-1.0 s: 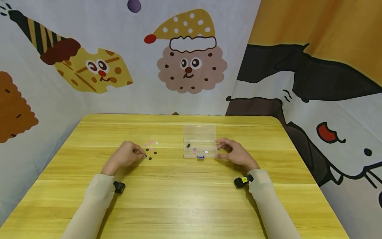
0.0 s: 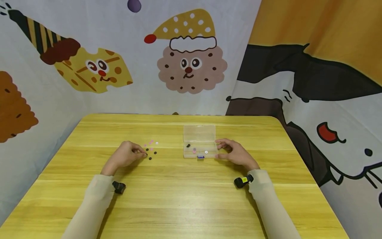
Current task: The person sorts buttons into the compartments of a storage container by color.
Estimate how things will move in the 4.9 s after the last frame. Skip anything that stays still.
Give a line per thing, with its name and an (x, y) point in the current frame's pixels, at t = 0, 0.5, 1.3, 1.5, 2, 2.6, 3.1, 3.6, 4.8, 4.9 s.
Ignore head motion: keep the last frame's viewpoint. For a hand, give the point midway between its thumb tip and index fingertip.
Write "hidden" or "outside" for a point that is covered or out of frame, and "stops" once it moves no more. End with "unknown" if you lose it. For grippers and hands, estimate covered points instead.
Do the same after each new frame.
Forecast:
small black button: (146, 155) (150, 151) (161, 147) (164, 146) (171, 145) (178, 143) (186, 141) (190, 139) (195, 145) (195, 145)
left hand: (146, 156) (150, 152) (161, 148) (163, 148) (171, 146) (178, 144) (186, 142) (191, 141) (179, 141) (177, 141)

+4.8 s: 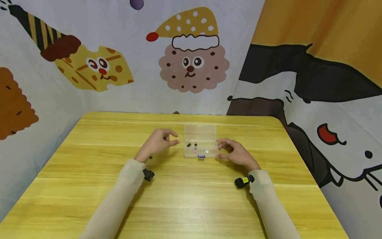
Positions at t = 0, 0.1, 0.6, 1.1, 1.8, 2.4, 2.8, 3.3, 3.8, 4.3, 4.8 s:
left hand: (179, 140) (178, 141) (170, 143) (161, 147) (153, 154) (151, 159) stops

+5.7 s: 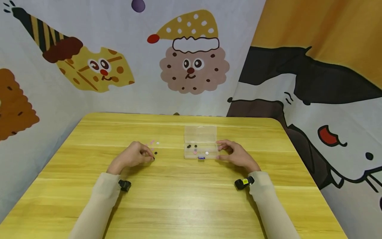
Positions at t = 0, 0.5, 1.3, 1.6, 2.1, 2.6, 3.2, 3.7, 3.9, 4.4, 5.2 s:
small black button: (153, 159) (156, 156) (157, 159) (157, 158) (158, 158) (157, 158) (157, 158) (160, 157) (161, 156) (167, 151) (178, 145)
left hand: (154, 160) (157, 156) (157, 157) (156, 159) (158, 160) (157, 161) (157, 160) (160, 159) (161, 158) (167, 152) (179, 147)

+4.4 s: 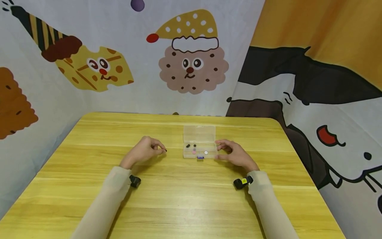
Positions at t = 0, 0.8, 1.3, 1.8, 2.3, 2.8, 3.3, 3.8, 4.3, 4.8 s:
small black button: (166, 151) (177, 145) (185, 143) (190, 142) (192, 146) stops
left hand: (166, 152) (178, 146) (185, 144) (191, 142) (192, 142) (186, 141) (174, 139) (166, 143) (159, 148) (155, 153)

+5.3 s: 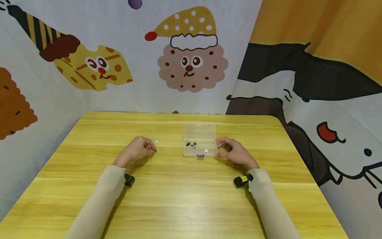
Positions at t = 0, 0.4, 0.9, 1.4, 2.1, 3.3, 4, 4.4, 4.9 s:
small black button: (155, 151) (155, 151) (155, 151) (156, 151) (159, 150) (167, 147) (175, 145) (180, 143) (188, 142)
left hand: (156, 153) (156, 153) (156, 152) (156, 153) (159, 152) (167, 148) (175, 146) (180, 144) (188, 144)

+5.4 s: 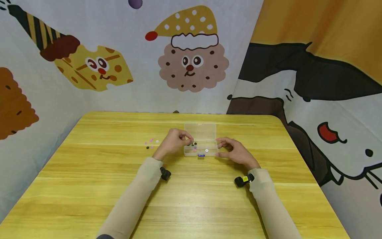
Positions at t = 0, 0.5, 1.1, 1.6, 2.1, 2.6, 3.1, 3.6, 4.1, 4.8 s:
left hand: (194, 142) (193, 140) (185, 140) (173, 141) (162, 142) (152, 145) (148, 148) stops

